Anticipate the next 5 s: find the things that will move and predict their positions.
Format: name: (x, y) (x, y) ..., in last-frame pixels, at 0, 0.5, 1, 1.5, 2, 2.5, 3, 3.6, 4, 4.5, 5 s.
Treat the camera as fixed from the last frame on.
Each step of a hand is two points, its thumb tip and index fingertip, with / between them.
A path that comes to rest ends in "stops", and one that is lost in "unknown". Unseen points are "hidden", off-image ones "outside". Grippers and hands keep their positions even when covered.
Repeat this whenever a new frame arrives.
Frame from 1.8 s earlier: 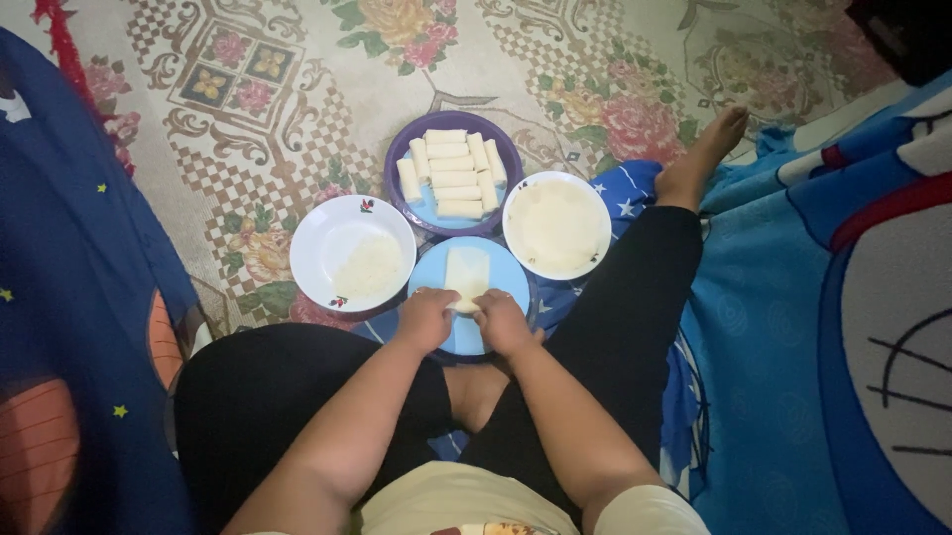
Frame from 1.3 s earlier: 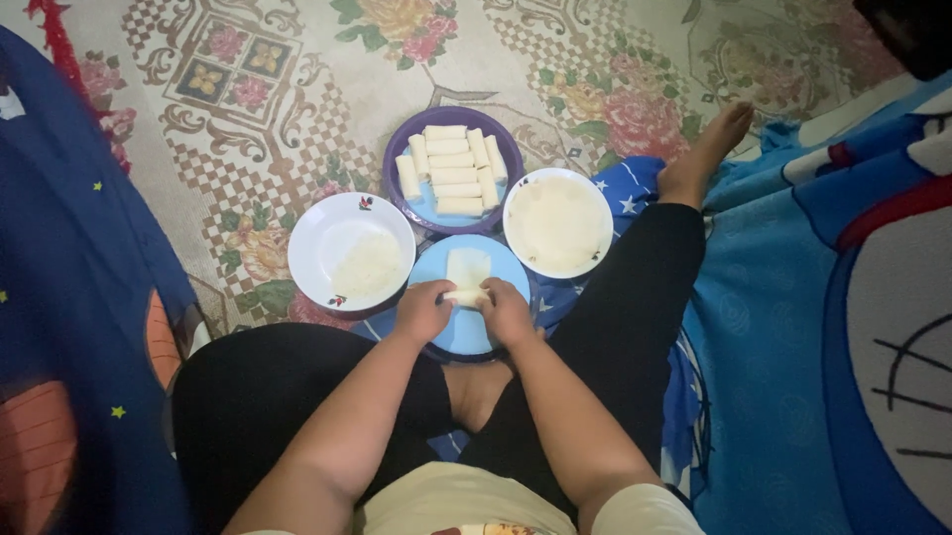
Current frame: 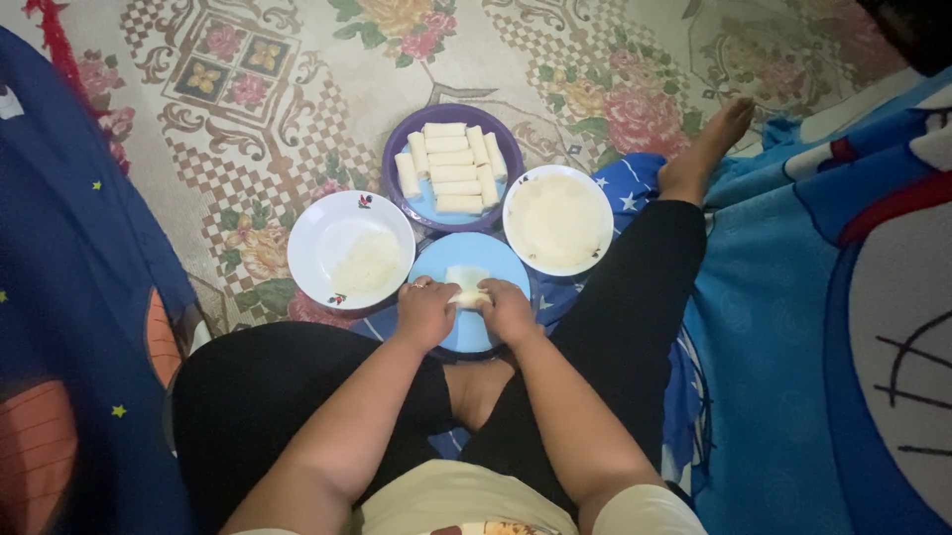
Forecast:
pale spring roll: (469, 291) (466, 295) (465, 295) (464, 294) (464, 290) (465, 293) (462, 292) (459, 292) (471, 234) (479, 191) (473, 191)
left hand: (453, 303)/(458, 291) (451, 301)/(455, 289) (454, 298)/(457, 287) (457, 299)/(458, 288) (452, 307)/(456, 311) (458, 297)/(451, 295) (465, 281)/(460, 276) (459, 270)/(459, 276) (428, 244)/(434, 256) stops
right hand: (479, 301)/(479, 287) (476, 306)/(476, 291) (478, 297)/(477, 291) (472, 305)/(473, 289) (475, 292)/(474, 280) (467, 304)/(470, 291) (461, 301)/(468, 280) (458, 296)/(461, 288) (472, 241)/(476, 236) (483, 199)/(491, 193) (481, 198)/(492, 192)

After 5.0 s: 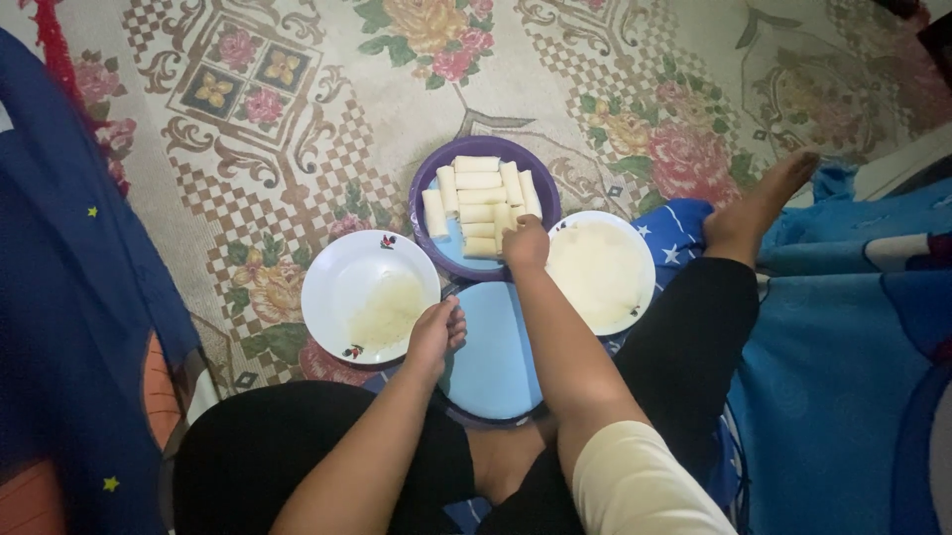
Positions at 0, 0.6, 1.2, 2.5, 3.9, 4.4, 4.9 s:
stack of round wrappers: (598, 272) (598, 272) (598, 272) (601, 269) (497, 349) stops
left hand: (452, 293)/(456, 311) (455, 298)/(459, 309) (477, 331)/(476, 329) (460, 321)/(460, 320) (459, 329)/(437, 316) (471, 330)/(452, 314) (458, 320)/(449, 310)
right hand: (508, 230)/(519, 222) (504, 255)/(512, 230) (561, 327)/(561, 326) (562, 302)/(570, 290) (534, 342)/(556, 332) (527, 343)/(541, 327) (534, 332)/(539, 316)

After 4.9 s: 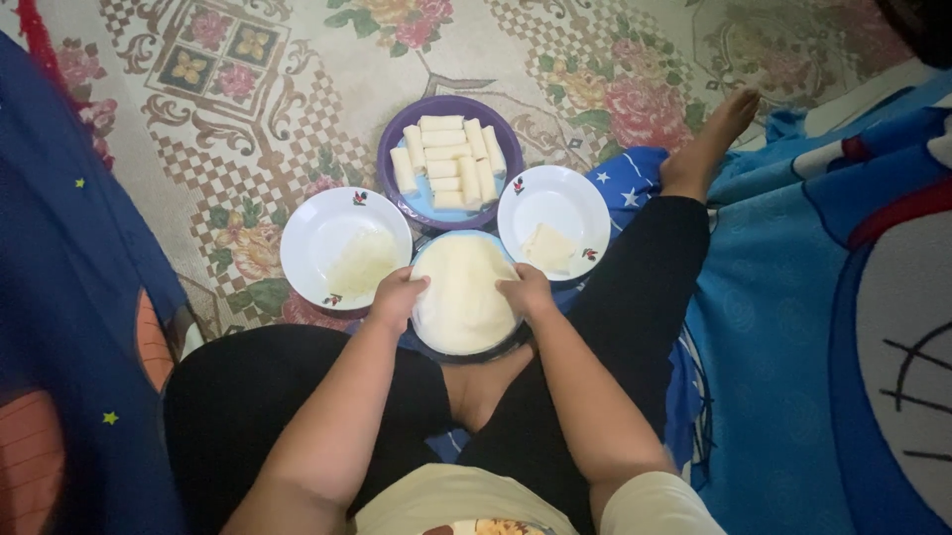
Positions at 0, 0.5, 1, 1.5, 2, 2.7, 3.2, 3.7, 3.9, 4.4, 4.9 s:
stack of round wrappers: (464, 293) (549, 235) (544, 222) (536, 222) (592, 193) (577, 209) (573, 183) (550, 216) (559, 201) (546, 208) (550, 213)
left hand: (430, 274)/(422, 268) (507, 230)/(500, 222) (473, 220)/(469, 211) (478, 279)/(482, 276) (529, 225)/(520, 231) (529, 204)/(538, 201) (544, 195)/(524, 171) (519, 239)/(505, 199) (535, 211)/(527, 184) (515, 247)/(504, 216) (494, 255)/(480, 220)
right hand: (503, 284)/(508, 270) (587, 219)/(596, 206) (581, 223)/(593, 192) (566, 218)/(579, 212) (627, 157)/(624, 150) (627, 182)/(627, 182) (614, 177)/(637, 154) (579, 231)/(582, 206) (593, 200)/(586, 179) (576, 238)/(577, 220) (541, 255)/(541, 241)

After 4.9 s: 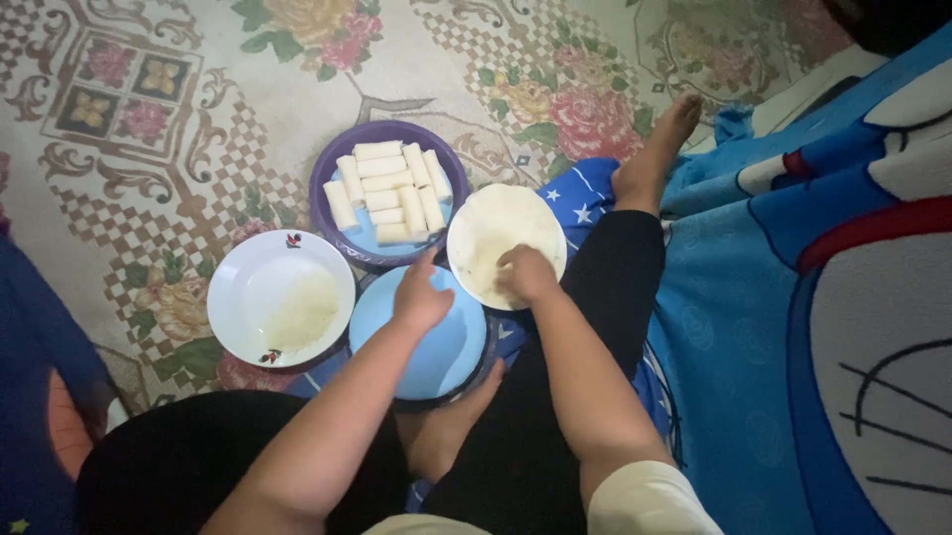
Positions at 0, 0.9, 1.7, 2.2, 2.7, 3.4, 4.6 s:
thin translucent wrapper: hidden hidden hidden hidden (502, 232) (522, 247) (418, 311)
left hand: (449, 291)/(431, 252) (382, 347)/(373, 320) (380, 344)/(374, 324) (384, 347)/(379, 328) (387, 343)/(382, 323) (395, 336)/(392, 314) (388, 353)/(394, 349)
right hand: (500, 280)/(500, 264) (483, 272)/(483, 267) (485, 270)/(485, 269) (468, 270)/(473, 267) (462, 223)/(468, 232) (543, 208)/(534, 204) (458, 352)/(453, 347)

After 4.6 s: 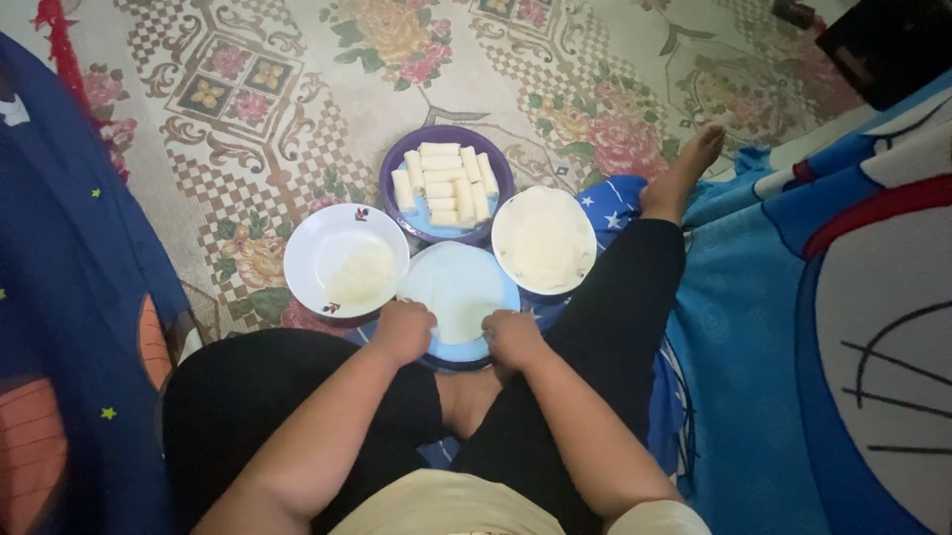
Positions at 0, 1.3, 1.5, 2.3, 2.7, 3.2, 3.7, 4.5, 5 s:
thin translucent wrapper: (457, 293) (453, 289) (462, 289) (457, 318) (477, 310) (462, 326) (460, 313) (463, 301) (456, 300)
left hand: (428, 326)/(433, 325) (469, 349)/(459, 314) (466, 320)/(449, 285) (440, 300)/(462, 301) (462, 331)/(462, 294) (427, 324)/(434, 308) (428, 287)/(429, 270) (461, 328)/(452, 292) (455, 324)/(440, 289)
right hand: (488, 331)/(484, 329) (473, 308)/(474, 309) (481, 292)/(481, 286) (473, 322)/(471, 298) (484, 299)/(484, 292) (514, 309)/(503, 304) (492, 287)/(489, 270) (463, 314)/(472, 288) (459, 312)/(471, 285)

